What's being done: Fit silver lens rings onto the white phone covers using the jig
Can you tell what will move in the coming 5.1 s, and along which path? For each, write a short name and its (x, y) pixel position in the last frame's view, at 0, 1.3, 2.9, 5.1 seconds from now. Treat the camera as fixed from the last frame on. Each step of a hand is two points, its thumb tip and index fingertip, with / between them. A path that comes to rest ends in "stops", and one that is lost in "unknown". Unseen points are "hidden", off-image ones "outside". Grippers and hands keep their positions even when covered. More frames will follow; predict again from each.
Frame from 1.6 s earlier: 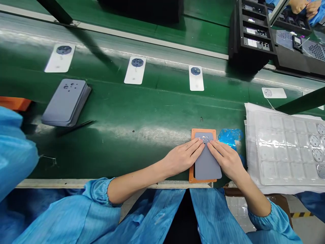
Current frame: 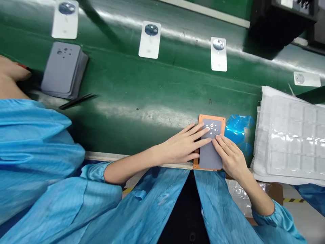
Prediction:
white phone cover: (211, 145) (237, 91) (304, 79) (304, 79)
white phone cover: (219, 54) (219, 54) (241, 58) hidden
silver lens ring: hidden (217, 113) hidden (297, 75)
left hand: (199, 150)/(211, 136) (219, 124)/(218, 121) (223, 120)/(217, 119) unknown
right hand: (220, 153)/(212, 140) (243, 137)/(248, 114) (238, 65)/(244, 65) unknown

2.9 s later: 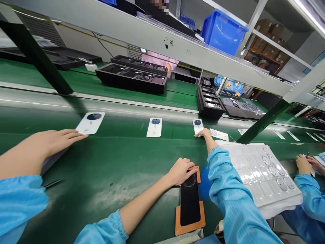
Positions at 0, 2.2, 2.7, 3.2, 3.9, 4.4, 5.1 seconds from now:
white phone cover: (198, 127) hidden (175, 144) (173, 138) (173, 133) (170, 133) (187, 154)
silver lens ring: hidden hidden (279, 176) (240, 165) (188, 176) (190, 178) (190, 179)

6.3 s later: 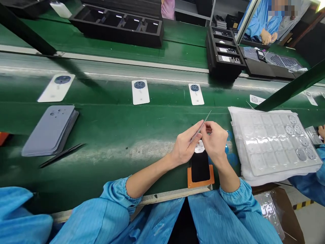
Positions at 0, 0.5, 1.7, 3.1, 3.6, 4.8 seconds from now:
white phone cover: (201, 126) (202, 127) (180, 117) (200, 161) (200, 162) (194, 103)
silver lens ring: (199, 146) (199, 146) (199, 146) hidden hidden (190, 121)
left hand: (200, 135)/(205, 125) (202, 137)/(205, 123) (183, 125)/(188, 118) (191, 162)/(197, 150) (191, 166)/(197, 155) (190, 118)/(186, 122)
right hand: (204, 125)/(201, 128) (206, 124)/(203, 126) (228, 145)/(230, 149) (210, 159)/(198, 146) (212, 165)/(201, 152) (200, 134)/(202, 131)

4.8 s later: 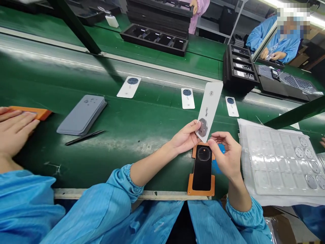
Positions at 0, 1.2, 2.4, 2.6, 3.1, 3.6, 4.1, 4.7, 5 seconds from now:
white phone cover: (209, 110) (222, 102) stops
white phone cover: (232, 106) (235, 107) (182, 106) (186, 105) (188, 103) (188, 110) (205, 127) (206, 130) (207, 131)
silver lens ring: (202, 127) (217, 104) stops
silver lens ring: hidden hidden (300, 145) (250, 157) (204, 153) stops
left hand: (203, 123)/(198, 127) (198, 119)/(198, 112) (194, 114)/(192, 111) (193, 110)/(192, 108) (192, 111)/(193, 107) (200, 120)/(196, 122) (204, 131)/(212, 124) (205, 135)/(212, 123) (207, 136)/(214, 125)
right hand: (211, 140)/(213, 137) (238, 109)/(238, 110) (305, 142)/(308, 147) (254, 155)/(256, 156) (206, 147)/(214, 156) (211, 142)/(213, 144) (211, 128)/(209, 129) (211, 128)/(209, 128) (212, 128)/(210, 131)

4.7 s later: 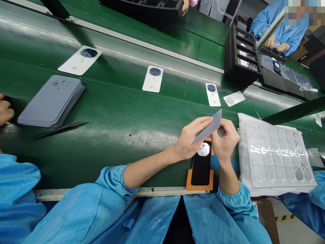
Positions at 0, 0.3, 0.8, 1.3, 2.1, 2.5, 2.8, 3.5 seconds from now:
white phone cover: (209, 127) (210, 127) (190, 103) (208, 165) (202, 166) (202, 165) (202, 165) (246, 150)
left hand: (208, 133)/(216, 120) (210, 134)/(218, 121) (196, 111)/(200, 106) (197, 161)/(207, 154) (191, 164)/(201, 154) (192, 164)/(202, 156) (191, 171)/(201, 156) (223, 147)/(224, 149)
right hand: (214, 124)/(212, 124) (216, 124)/(213, 127) (229, 152)/(229, 156) (217, 160)/(208, 152) (211, 161)/(203, 150) (212, 168)/(204, 153) (213, 168)/(204, 159) (239, 148)/(240, 146)

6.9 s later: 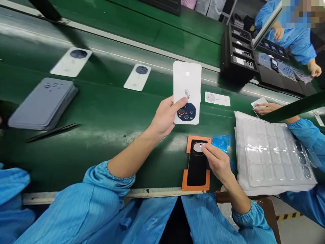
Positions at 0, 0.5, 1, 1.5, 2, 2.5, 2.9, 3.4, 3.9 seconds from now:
white phone cover: (187, 92) (173, 86) (204, 120) (208, 127) (192, 108) (206, 164) (204, 164) (199, 164) (199, 162)
left hand: (191, 98)/(191, 96) (191, 101)/(192, 100) (206, 125)/(214, 122) (210, 133)/(217, 119) (195, 112)/(198, 107) (192, 161)/(203, 154) (191, 161)/(200, 155) (189, 162)/(197, 154) (188, 171)/(196, 159)
right hand: (209, 155)/(201, 152) (208, 153)/(202, 149) (215, 124)/(213, 124) (217, 124)/(213, 125) (231, 144)/(230, 146) (220, 158)/(215, 154) (212, 161)/(203, 154) (207, 163)/(199, 149) (210, 171)/(200, 157)

